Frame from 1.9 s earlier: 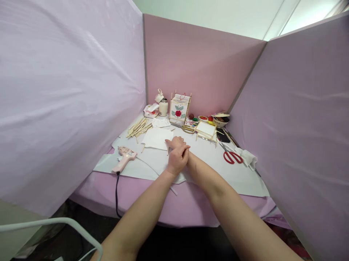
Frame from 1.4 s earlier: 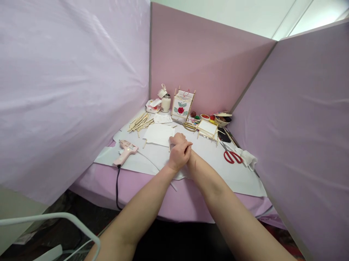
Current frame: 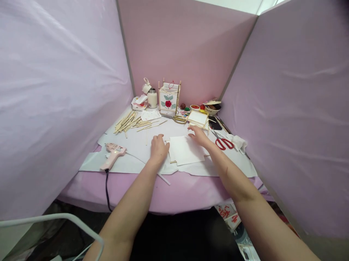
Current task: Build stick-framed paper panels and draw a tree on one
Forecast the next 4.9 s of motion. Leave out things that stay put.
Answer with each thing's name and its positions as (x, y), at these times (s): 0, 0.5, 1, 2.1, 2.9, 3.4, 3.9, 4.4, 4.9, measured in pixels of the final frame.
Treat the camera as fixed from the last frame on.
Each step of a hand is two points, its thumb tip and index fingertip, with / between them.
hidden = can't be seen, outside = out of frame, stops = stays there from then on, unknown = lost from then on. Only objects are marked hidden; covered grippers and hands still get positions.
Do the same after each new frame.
pink hot glue gun: (113, 154) (113, 154) (114, 153) (212, 159) (193, 165) (192, 166) (192, 166) (192, 168) (197, 167)
left hand: (167, 143)/(166, 136) (181, 151)/(179, 142) (119, 159)/(109, 154) (213, 177)/(207, 170) (180, 150)/(178, 143) stops
right hand: (190, 135)/(186, 130) (196, 158)/(193, 150) (202, 160)/(198, 156) (206, 163)/(203, 159) (189, 170)/(188, 178) (187, 171)/(187, 179) (188, 171)/(188, 180) (189, 173)/(190, 183) (193, 172)/(193, 181)

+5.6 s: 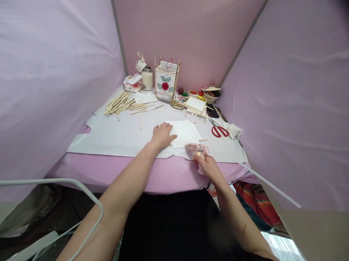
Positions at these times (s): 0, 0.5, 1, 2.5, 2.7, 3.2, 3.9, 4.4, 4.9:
pink hot glue gun: (198, 151) (202, 151) (209, 150) (212, 149) (213, 149) (214, 143) (220, 136) (218, 138) (215, 137)
left hand: (175, 135)/(174, 129) (175, 135)/(174, 128) (175, 134)/(174, 128) (175, 134)/(174, 128) (175, 135)/(174, 128) (175, 135)/(174, 128) (170, 132)/(168, 125) (166, 131)/(165, 126) (164, 128)/(163, 122)
right hand: (195, 154)/(195, 163) (198, 154)/(198, 163) (204, 154)/(203, 162) (207, 152)/(207, 162) (208, 153)/(207, 162) (208, 147)/(204, 153) (217, 137)/(211, 140) (214, 138)/(213, 142) (210, 139)/(206, 141)

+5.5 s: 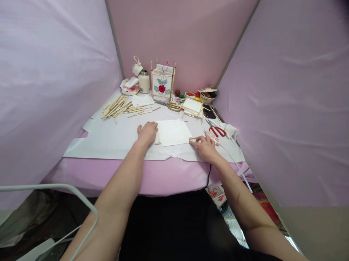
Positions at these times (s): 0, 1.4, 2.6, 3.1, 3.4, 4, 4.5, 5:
left hand: (156, 129)/(160, 127) (156, 129)/(160, 127) (156, 129)/(160, 126) (159, 129)/(163, 120) (173, 148)/(177, 140) (175, 150)/(172, 140) (177, 150)/(176, 140) (177, 153)/(173, 141)
right hand: (200, 147)/(189, 143) (177, 148)/(174, 140) (165, 150)/(163, 141) (185, 143)/(180, 135) (184, 146)/(176, 139) (189, 145)/(184, 137) (184, 145)/(179, 139) (185, 145)/(182, 137)

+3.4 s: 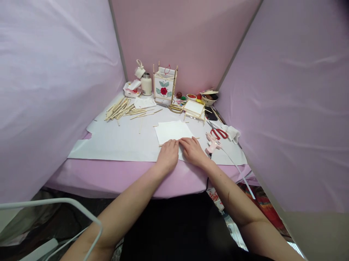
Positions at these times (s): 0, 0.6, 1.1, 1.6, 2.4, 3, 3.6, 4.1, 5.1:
white paper panel with attached sticks: (173, 132) (173, 132) (174, 132) (173, 132) (174, 135) (171, 147) (178, 138) (176, 134) (177, 134)
pink hot glue gun: (213, 144) (213, 144) (213, 144) (213, 144) (213, 144) (213, 144) (213, 144) (212, 142) (191, 146)
left hand: (175, 150)/(179, 142) (177, 152)/(174, 141) (178, 152)/(177, 142) (179, 155)/(175, 143) (156, 129)/(156, 123) (156, 130)/(157, 128) (162, 142)/(164, 136) (167, 145)/(167, 137) (165, 134)/(165, 132)
right hand: (185, 148)/(178, 141) (190, 146)/(186, 138) (185, 147)/(180, 140) (186, 147)/(184, 139) (184, 151)/(182, 142) (186, 148)/(184, 137) (184, 133)/(178, 133) (212, 143)/(214, 149) (185, 157)/(185, 150)

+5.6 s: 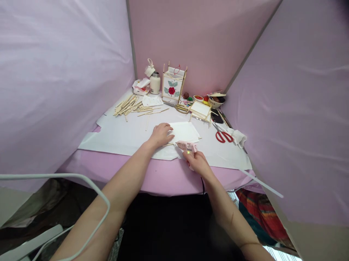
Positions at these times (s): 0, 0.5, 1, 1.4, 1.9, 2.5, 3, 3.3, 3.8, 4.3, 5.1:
pink hot glue gun: (189, 149) (187, 149) (187, 149) (187, 149) (188, 151) (189, 150) (189, 150) (192, 149) (193, 149) (199, 148) (203, 148)
left hand: (173, 135)/(173, 131) (173, 138)/(173, 132) (173, 138)/(173, 132) (173, 137)/(173, 132) (173, 137)/(173, 132) (195, 112)/(198, 113) (175, 127)/(175, 123) (174, 127)/(172, 124) stops

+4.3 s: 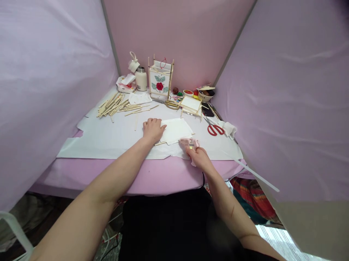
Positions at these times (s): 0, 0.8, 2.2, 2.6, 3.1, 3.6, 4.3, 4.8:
pink hot glue gun: (191, 144) (195, 144) (201, 142) (201, 139) (201, 139) (202, 141) (206, 138) (212, 134)
right hand: (186, 147)/(189, 158) (190, 145)/(192, 156) (197, 143)/(197, 152) (198, 141)/(198, 148) (198, 141)/(198, 150) (197, 143)/(198, 152) (199, 141)/(198, 149) (211, 132)/(209, 133)

